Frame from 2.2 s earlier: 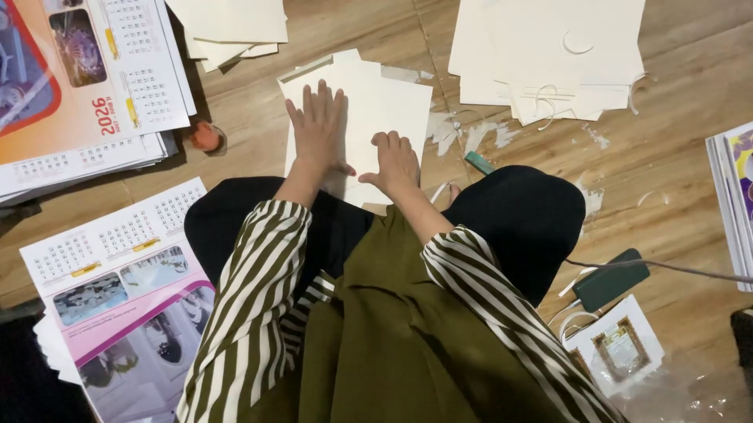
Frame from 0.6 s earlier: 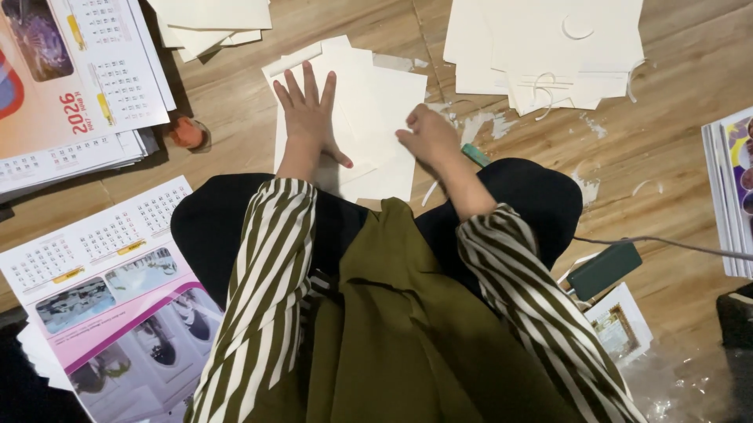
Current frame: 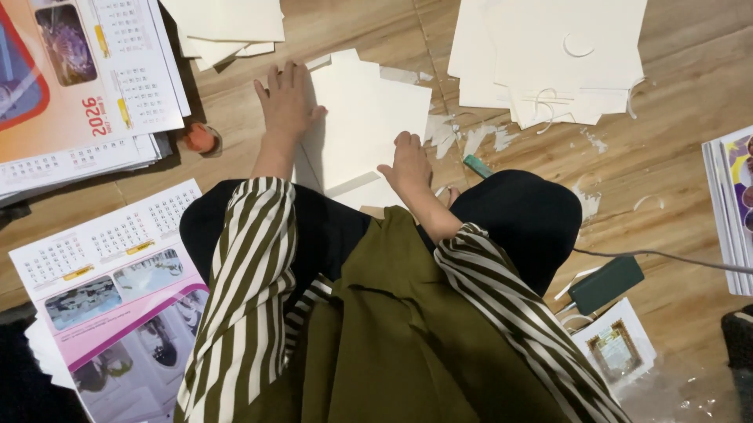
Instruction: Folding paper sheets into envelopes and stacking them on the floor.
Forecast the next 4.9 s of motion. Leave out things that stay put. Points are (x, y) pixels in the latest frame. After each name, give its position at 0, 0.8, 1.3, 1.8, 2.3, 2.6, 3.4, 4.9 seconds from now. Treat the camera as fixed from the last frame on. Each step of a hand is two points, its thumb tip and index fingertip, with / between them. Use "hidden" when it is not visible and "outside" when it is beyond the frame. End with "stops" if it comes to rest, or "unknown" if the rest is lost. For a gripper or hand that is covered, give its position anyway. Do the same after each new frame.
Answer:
cream paper envelope sheet: (351, 123) (267, 35) (348, 128) (333, 136) (346, 133) (352, 129) (344, 121) (348, 122)
left hand: (320, 109)/(298, 64) (236, 104)/(211, 82) (299, 145)/(305, 143) (328, 157)/(331, 161) (370, 195)/(340, 129) (359, 194)/(351, 132) (352, 179)/(348, 89) (358, 181)/(353, 90)
right hand: (384, 168)/(399, 145) (396, 100)/(409, 95) (389, 134)/(392, 114) (379, 152)/(375, 141) (415, 146)/(425, 114) (365, 198)/(377, 145) (370, 181)/(377, 134) (357, 54)/(356, 56)

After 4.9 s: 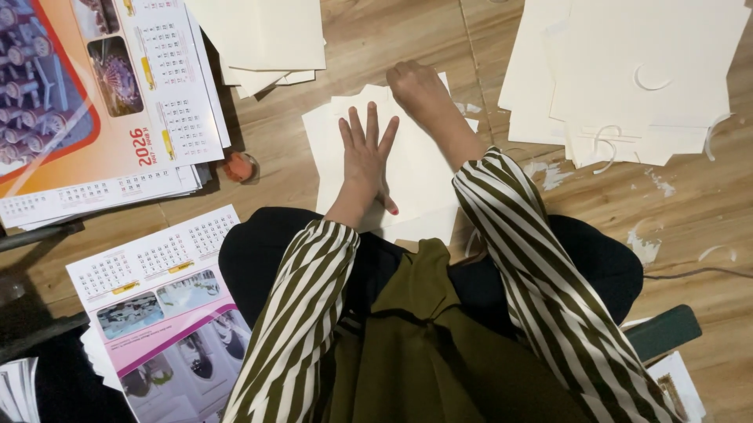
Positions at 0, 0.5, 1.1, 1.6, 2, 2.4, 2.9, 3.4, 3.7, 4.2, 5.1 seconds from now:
white tape backing strip: hidden hidden (424, 70) (486, 175) (492, 151) hidden hidden hidden hidden hidden hidden
right hand: (400, 79)/(399, 82) (394, 86)/(393, 83) (439, 59)/(439, 61) (497, 171)/(492, 164) (431, 215)/(434, 215) (439, 217)/(436, 219) (428, 208)/(428, 205) (432, 210)/(434, 212) (425, 209)/(425, 206) (450, 219)/(441, 209) (471, 145)/(458, 146)

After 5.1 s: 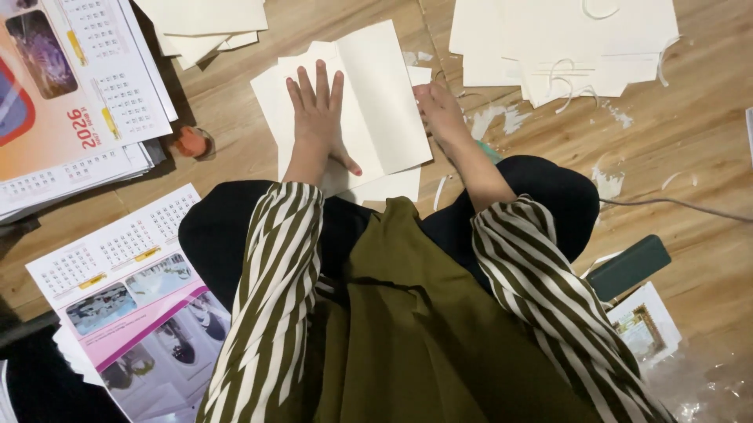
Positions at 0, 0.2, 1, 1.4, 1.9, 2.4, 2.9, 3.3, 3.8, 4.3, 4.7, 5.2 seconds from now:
cream paper envelope sheet: (345, 112) (340, 106) (321, 101) (318, 106) (310, 99) (309, 66) (306, 113) (319, 135) (327, 151) (367, 155) (390, 163) (443, 166)
left hand: (356, 172)/(336, 71) (356, 172)/(338, 71) (339, 151)/(323, 89) (330, 167)/(305, 100) (329, 172)/(297, 79) (325, 168)/(296, 70) (323, 169)/(298, 72) (320, 161)/(308, 90) (317, 161)/(304, 128) (341, 166)/(332, 144) (361, 156)/(346, 150) (344, 139)/(338, 128)
right hand: (422, 92)/(411, 96) (397, 81)/(380, 87) (323, 101)/(333, 55) (321, 109)/(332, 62) (326, 118)/(333, 69) (309, 102)/(305, 52) (326, 164)/(315, 116) (348, 212)/(332, 166) (382, 209)/(377, 165) (384, 141)/(398, 129) (398, 139)/(412, 129) (390, 147)/(394, 148)

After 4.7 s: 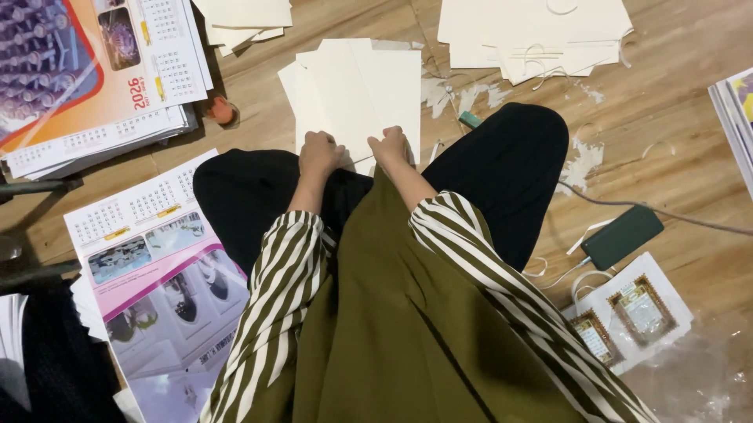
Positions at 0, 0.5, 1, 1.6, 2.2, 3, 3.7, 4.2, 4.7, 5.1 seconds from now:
cream paper envelope sheet: (337, 108) (353, 81) (354, 64) (321, 65) (297, 33) outside stops
cream paper envelope sheet: (395, 94) (395, 94) (395, 94) (395, 94) (395, 94) (354, 99) (353, 104) (339, 92) (325, 83) (322, 69)
left hand: (341, 149)/(330, 146) (322, 124)/(318, 115) (342, 133)/(338, 138) (280, 136)/(282, 134) (279, 116)/(279, 115) (309, 120)/(288, 115) (327, 146)/(314, 120) (337, 140)/(332, 114) (353, 120)/(349, 113) (285, 76)/(319, 93)
right hand: (373, 139)/(386, 134) (361, 136)/(366, 140) (377, 110)/(380, 116) (410, 96)/(411, 98) (419, 82)/(418, 69) (401, 109)/(421, 108) (401, 120)/(424, 107) (394, 86)/(400, 77) (362, 79)/(369, 58) (323, 104)/(318, 83)

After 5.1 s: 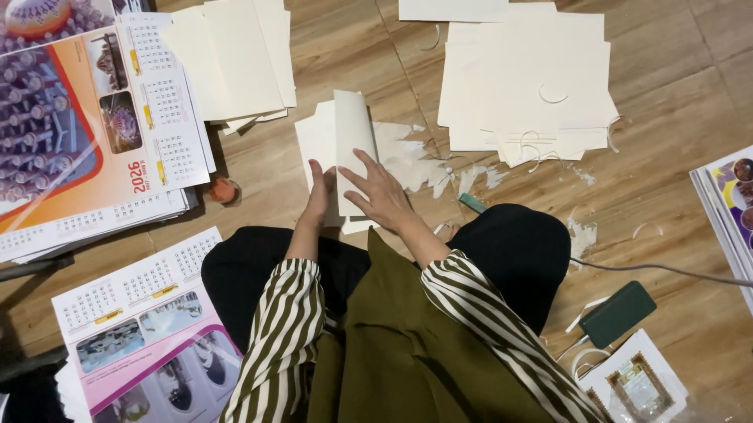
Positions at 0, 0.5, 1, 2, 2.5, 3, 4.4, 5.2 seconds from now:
cream paper envelope sheet: (344, 159) (338, 160) (341, 166) (339, 173) (341, 173) (342, 175) (345, 183) (343, 182)
left hand: (305, 161)/(333, 167) (349, 174)/(343, 186) (342, 179)/(331, 191) (341, 185)/(329, 196) (343, 188)/(330, 200) (345, 190)/(333, 200) (348, 197)/(335, 204) (351, 196)/(335, 206)
right hand: (345, 191)/(338, 169) (348, 190)/(345, 167) (350, 189)/(350, 157) (348, 173)/(352, 142) (349, 165)/(353, 134) (352, 170)/(353, 140) (374, 221)/(359, 179) (348, 201)/(354, 165)

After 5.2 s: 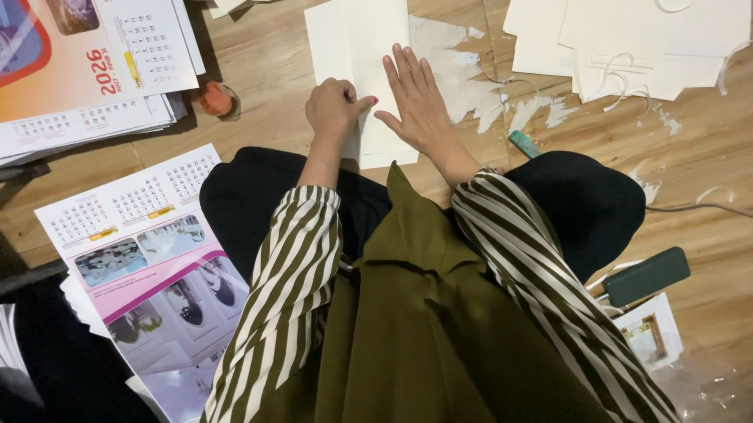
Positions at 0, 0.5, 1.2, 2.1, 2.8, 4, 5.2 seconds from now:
small green cutter: (524, 145) (524, 145) (524, 145) (524, 145) (524, 145) (420, 113) (409, 45)
left hand: (375, 100)/(353, 112) (375, 100)/(352, 111) (374, 102)/(353, 111) (376, 104)/(356, 107) (373, 105)/(344, 50) (391, 130)/(392, 52) (392, 130)/(392, 53)
right hand: (373, 110)/(386, 56) (374, 80)/(396, 24) (390, 77)/(404, 19) (436, 199)/(424, 145) (414, 146)/(433, 148) (426, 123)/(425, 118) (415, 40)/(415, 35)

